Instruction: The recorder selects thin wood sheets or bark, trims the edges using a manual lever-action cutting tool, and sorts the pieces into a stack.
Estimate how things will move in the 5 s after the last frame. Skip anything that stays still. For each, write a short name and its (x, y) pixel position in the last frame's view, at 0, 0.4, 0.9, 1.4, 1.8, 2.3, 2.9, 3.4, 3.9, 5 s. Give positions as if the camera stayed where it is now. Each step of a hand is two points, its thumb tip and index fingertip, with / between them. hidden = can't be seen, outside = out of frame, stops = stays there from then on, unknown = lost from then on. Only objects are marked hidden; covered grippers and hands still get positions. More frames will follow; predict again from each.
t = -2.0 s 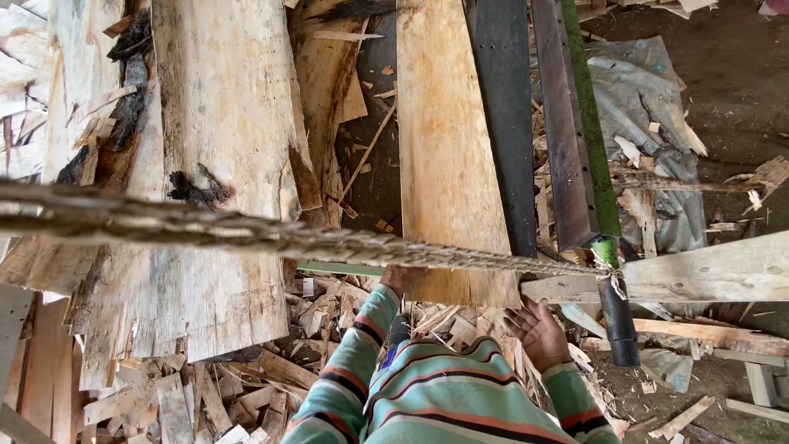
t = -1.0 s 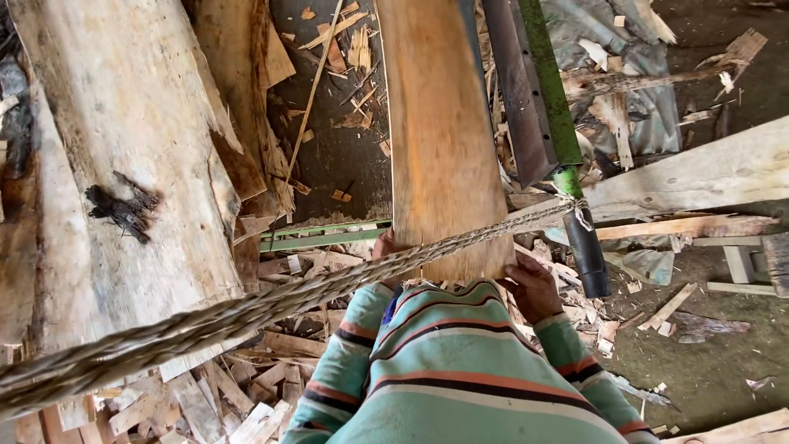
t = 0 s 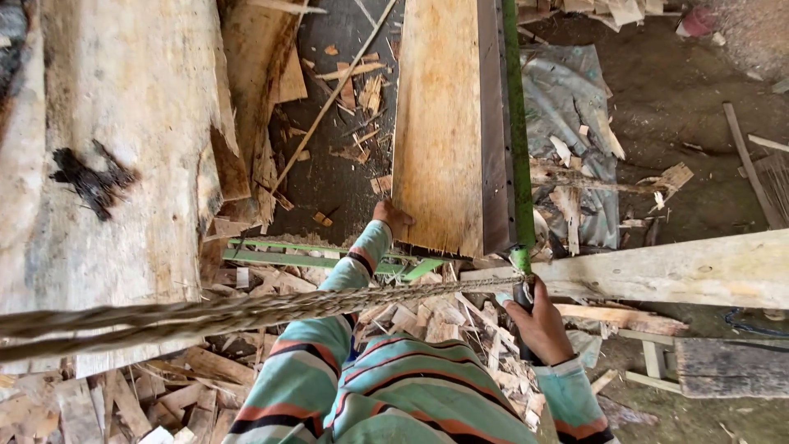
narrow tan veneer sheet: (441, 105) (435, 119) (441, 107) (399, 92) (302, 121) (297, 135) (220, 180) (234, 174) (240, 177) (234, 173)
green cutter blade lever with black handle: (505, 130) (493, 145) (513, 142) (517, 157) (516, 158) (530, 165) (530, 165) (530, 165) (530, 168) (514, 168)
left hand: (417, 215)/(408, 207) (415, 218)/(400, 207) (400, 164)/(409, 175) (396, 157)/(390, 154) (364, 210)/(367, 220) (328, 188)/(315, 181) (213, 219)/(221, 195) (259, 197)/(267, 196) (284, 189)/(282, 208) (283, 187)/(278, 203)
right hand: (507, 302)/(532, 279) (486, 304)/(503, 291) (512, 309)/(523, 307) (502, 312)/(523, 306) (504, 312)/(525, 296) (455, 320)/(513, 294) (446, 290)/(448, 279) (496, 341)/(493, 326) (523, 331)/(552, 297) (490, 332)/(522, 312)

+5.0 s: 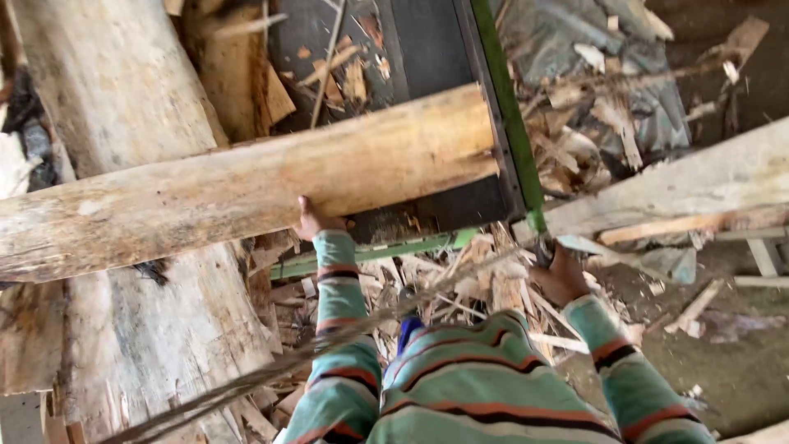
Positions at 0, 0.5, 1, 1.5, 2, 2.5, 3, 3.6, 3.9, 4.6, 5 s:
narrow tan veneer sheet: (247, 191) (241, 209) (214, 278) outside outside stops
green cutter blade lever with black handle: (502, 105) (508, 93) (453, 11) stops
wide veneer sheet with black knot: (129, 117) (129, 117) (129, 117) (129, 117) (129, 117) (129, 117) (129, 117) (178, 197) (197, 211) (184, 200) (116, 227)
left hand: (296, 194)/(297, 211) (285, 224)/(289, 226) (284, 280)/(281, 273) (21, 407)/(43, 376) outside outside (175, 432)/(195, 416) outside outside/(242, 417) (175, 429)/(190, 416) (188, 418)/(202, 411)
right hand: (529, 274)/(556, 246) (568, 217)/(546, 231) (499, 277)/(498, 268) (206, 417)/(194, 391) outside (244, 424)/(244, 411) (240, 372)/(248, 350) (269, 370)/(277, 349) (327, 359)/(347, 322) (284, 351)/(292, 334) (194, 389)/(216, 365)

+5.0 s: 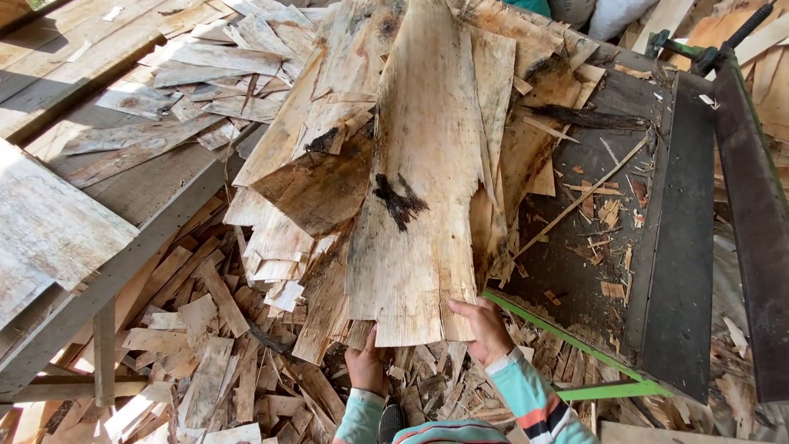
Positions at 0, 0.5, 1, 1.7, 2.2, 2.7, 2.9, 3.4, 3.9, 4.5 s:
wide veneer sheet with black knot: (422, 173) (506, 210) (558, 231) (565, 219) (630, 262) (664, 262) (643, 248) (630, 249) (645, 263) (632, 271)
wide pale veneer sheet with split end: (327, 290) (404, 207) (421, 203) (430, 197) (433, 171) stops
left hand: (375, 329)/(381, 333) (368, 321)/(370, 315) (363, 322)/(359, 311) (353, 371)/(368, 345) (547, 367)/(546, 381) (628, 333)/(603, 289) (638, 328)/(613, 288) (639, 313)/(624, 277) (624, 315)/(620, 281) (597, 305)/(591, 297)
right hand: (455, 307)/(455, 305) (522, 363)/(557, 365) (582, 417)/(582, 394) (570, 342)/(578, 345) (659, 430)/(646, 422) (669, 440)/(666, 424) outside/(648, 433) outside/(628, 431) (650, 435)/(644, 435) (659, 434)/(652, 439)

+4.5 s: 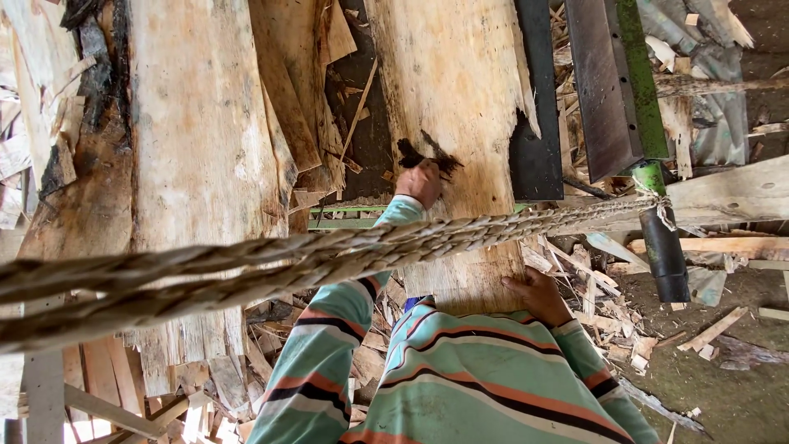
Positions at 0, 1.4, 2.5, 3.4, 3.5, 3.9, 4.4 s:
green cutter blade lever with black handle: (614, 80) (614, 80) (614, 80) (614, 80) (635, 6) outside (636, 37)
wide veneer sheet with black knot: (456, 117) (445, 118) (461, 74) (459, 86) (465, 91) (463, 97) (474, 95)
left hand: (435, 175)/(431, 168) (416, 168)/(403, 160) (460, 235)/(463, 222) (457, 265)/(455, 258) (462, 276)/(461, 268) (473, 306)/(470, 285) (485, 296)/(480, 275)
right hand: (504, 280)/(508, 279) (504, 280)/(515, 285) (481, 261)/(502, 264) (645, 262)/(664, 246) (617, 263)/(617, 254) (674, 260)/(654, 231) (652, 266)/(640, 247)

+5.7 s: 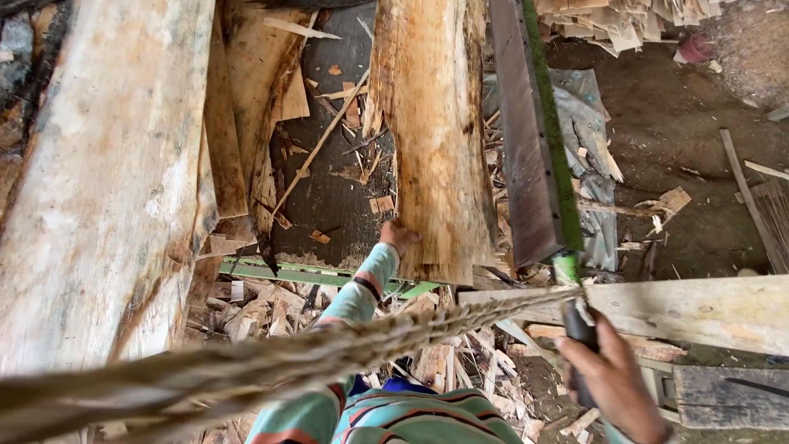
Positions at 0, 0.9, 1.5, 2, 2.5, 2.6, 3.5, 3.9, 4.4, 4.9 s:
green cutter blade lever with black handle: (534, 130) (567, 132) (591, 149) (591, 149) (591, 149) (591, 149) (552, 156) (555, 142) (559, 145) (564, 153)
wide veneer sheet with black knot: (434, 111) (420, 146) (425, 161) (463, 152) (435, 175) (432, 173) (445, 152) (458, 138) (458, 139) (466, 137)
left hand: (422, 229)/(406, 221) (378, 308)/(375, 304) (375, 308)/(364, 291) (436, 304)/(441, 282) (328, 292)/(369, 289) (341, 300)/(360, 298) (400, 282)/(377, 252) (390, 233)/(402, 233) (396, 234)/(405, 227) (428, 231)/(416, 212)
right hand: (551, 332)/(563, 320) (533, 351)/(537, 352) (429, 321)/(453, 297) (446, 318)/(453, 307) (395, 372)/(407, 328) (453, 370)/(456, 331) (554, 349)/(558, 328) (555, 344)/(558, 331) (548, 345)/(559, 322) (572, 343)/(580, 329)

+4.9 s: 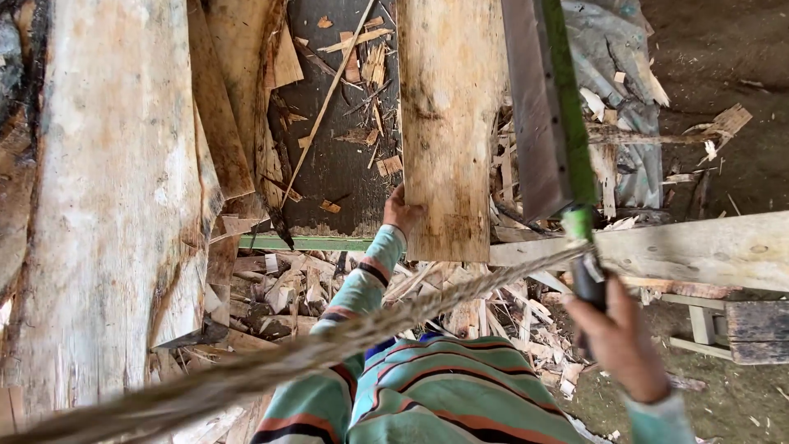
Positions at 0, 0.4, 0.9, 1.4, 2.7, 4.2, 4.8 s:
green cutter blade lever with black handle: (545, 105) (524, 106) (578, 99) (103, 178) stops
wide veneer sheet with black knot: (449, 99) (450, 94) (428, 119) (416, 141) outside stops
wide pale veneer sheet with split end: (113, 154) (113, 154) (113, 154) (113, 154) (113, 154) (59, 172) (118, 147)
left hand: (425, 200)/(412, 181) (425, 202)/(417, 180) (383, 276)/(388, 274) (374, 224)/(375, 211) outside outside outside/(96, 417)
right hand: (568, 300)/(576, 285) (513, 298)/(527, 297) (526, 311)/(532, 297) (495, 307)/(475, 287) outside (130, 330)/(153, 320) (143, 335)/(162, 317)

